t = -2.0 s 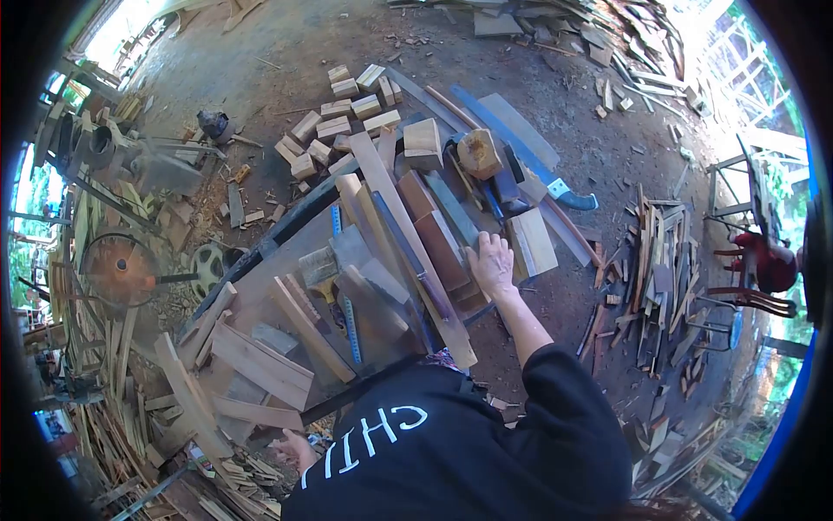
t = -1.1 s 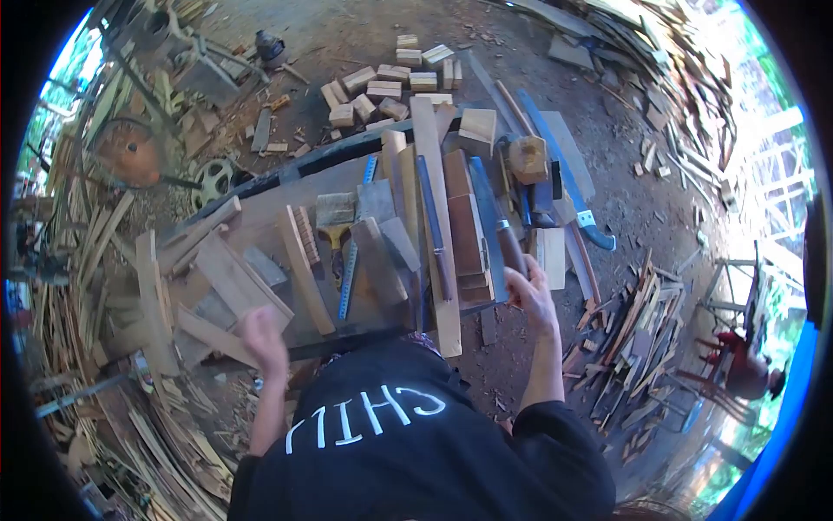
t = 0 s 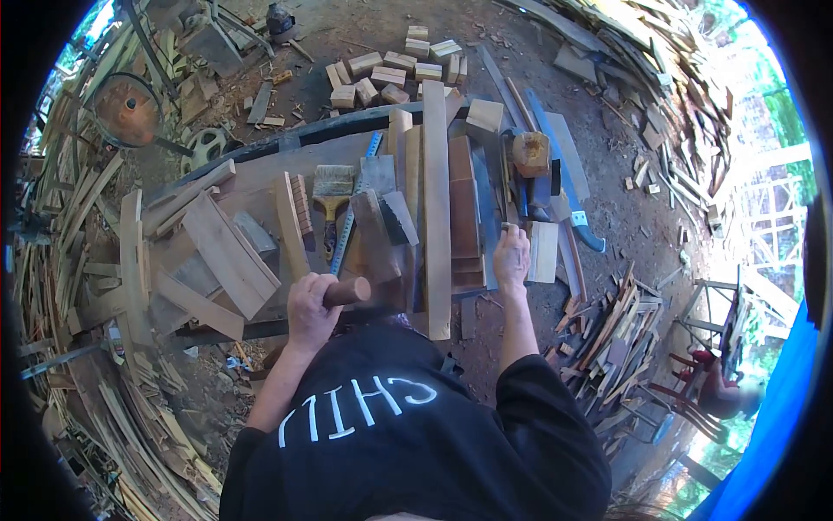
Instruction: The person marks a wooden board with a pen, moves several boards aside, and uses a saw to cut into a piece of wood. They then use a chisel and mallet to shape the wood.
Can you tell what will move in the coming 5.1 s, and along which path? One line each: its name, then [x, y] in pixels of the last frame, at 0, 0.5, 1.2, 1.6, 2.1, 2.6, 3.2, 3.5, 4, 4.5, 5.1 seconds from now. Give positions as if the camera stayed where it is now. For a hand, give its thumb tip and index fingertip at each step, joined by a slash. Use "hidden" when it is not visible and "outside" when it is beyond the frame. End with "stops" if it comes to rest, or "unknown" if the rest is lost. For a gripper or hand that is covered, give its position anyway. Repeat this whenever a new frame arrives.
chisel with thick round wooden handle: [338, 293] [330, 298] [326, 295] [320, 292] [332, 288] [326, 288] [317, 300] [270, 304] [132, 343] [109, 330] [142, 280]
long thin pale wooden plank: [437, 206] [437, 206] [435, 204] [457, 204] [510, 197] [505, 188] stops
thick squared wooden beam: [415, 202] [415, 202] [415, 202] [415, 202] [415, 202] [415, 202] [418, 213] [431, 210] [427, 197] [247, 223] [206, 294]
left hand: [340, 297]/[336, 283] [334, 301]/[328, 289] [331, 300]/[324, 287] [327, 298]/[318, 285] [337, 295]/[329, 281] [334, 296]/[324, 282] [325, 305]/[313, 295] [288, 298]/[276, 298] [125, 329]/[125, 329] [102, 315]/[108, 321] [145, 280]/[143, 282]
right hand: [506, 232]/[509, 230] [505, 239]/[515, 236] [421, 277]/[452, 244] [459, 272]/[487, 242] [496, 255]/[525, 234] [465, 258]/[480, 242] [407, 253]/[435, 245] [431, 244]/[452, 236] [408, 247]/[437, 215] [252, 286]/[269, 255] [220, 330]/[234, 305]

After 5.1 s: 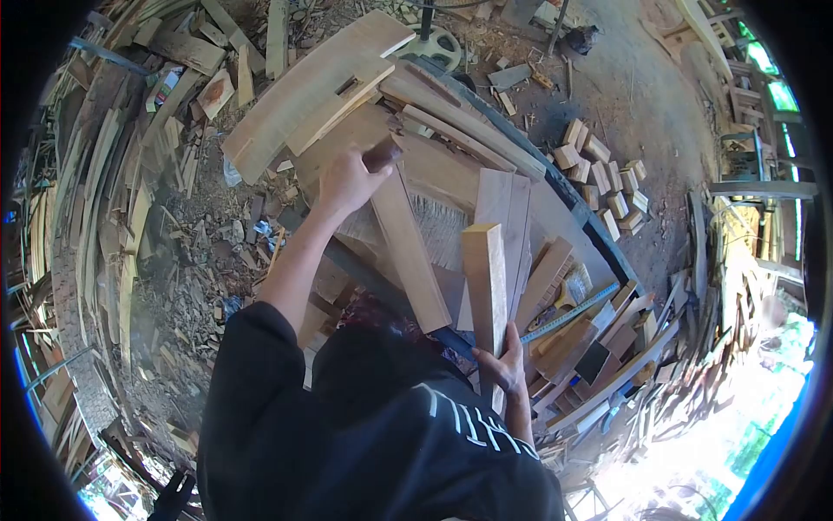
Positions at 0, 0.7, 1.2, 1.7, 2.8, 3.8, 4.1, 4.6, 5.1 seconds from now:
chisel with thick round wooden handle: [377, 158] [327, 167] [385, 215] [368, 197] [325, 157] [323, 141] [332, 138] [354, 155] [330, 160]
thick squared wooden beam: [488, 306] [500, 287] [468, 275] [519, 284] [568, 326] [544, 304] [544, 298] [540, 291] [504, 255]
narrow flat wooden board: [407, 244] [396, 249] [400, 272] [402, 264] [426, 238] stops
left hand: [389, 169]/[373, 159] [369, 156]/[358, 166] [394, 235]/[386, 206] [382, 219]/[372, 214] [359, 157]/[348, 169] [365, 128]/[350, 139] [374, 129]/[358, 142] [395, 155]/[377, 160] [375, 152]/[355, 156]
right hand: [473, 351]/[491, 332] [479, 336]/[500, 315] [457, 323]/[472, 302] [505, 305]/[519, 300] [534, 348]/[554, 344] [511, 335]/[533, 327] [512, 332]/[535, 322] [508, 328]/[533, 316] [488, 301]/[517, 280]

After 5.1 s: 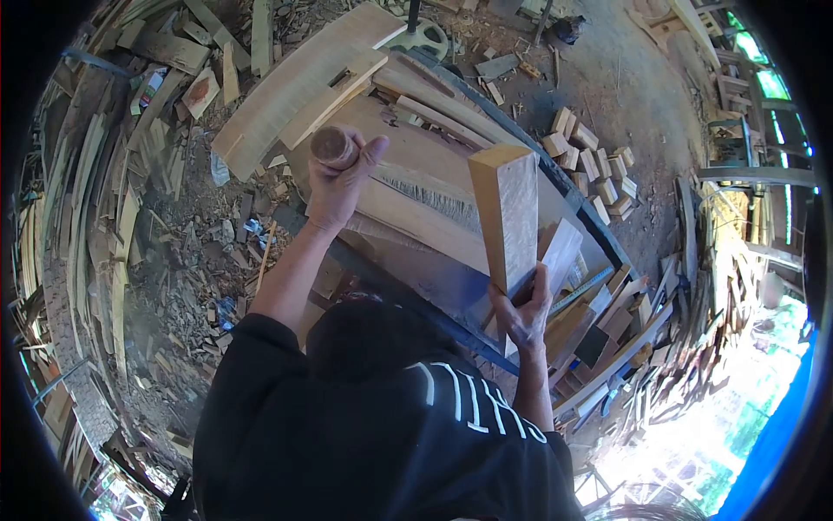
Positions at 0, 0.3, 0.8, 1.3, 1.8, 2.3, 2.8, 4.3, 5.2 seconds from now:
chisel with thick round wooden handle: [335, 150] [339, 147] [345, 146] [344, 145] [346, 143] [344, 148] hidden [316, 148] [342, 156]
thick squared wooden beam: [509, 241] [507, 242] [516, 247] [518, 247] [495, 215] [421, 142] [337, 131] [454, 265] [452, 265]
left hand: [381, 141]/[360, 145] [389, 143]/[369, 149] [391, 141]/[374, 146] [390, 140]/[370, 146] [392, 138]/[376, 148] [367, 152]/[358, 168] [372, 156]/[367, 142] [359, 130]/[341, 139] [386, 146]/[369, 152]
right hand: [493, 288]/[520, 265] [491, 293]/[514, 269] [496, 294]/[521, 276] [496, 298]/[521, 277] [494, 274]/[522, 249] [480, 251]/[517, 185] [453, 279]/[507, 183] [451, 305]/[476, 286] [449, 305]/[474, 289]

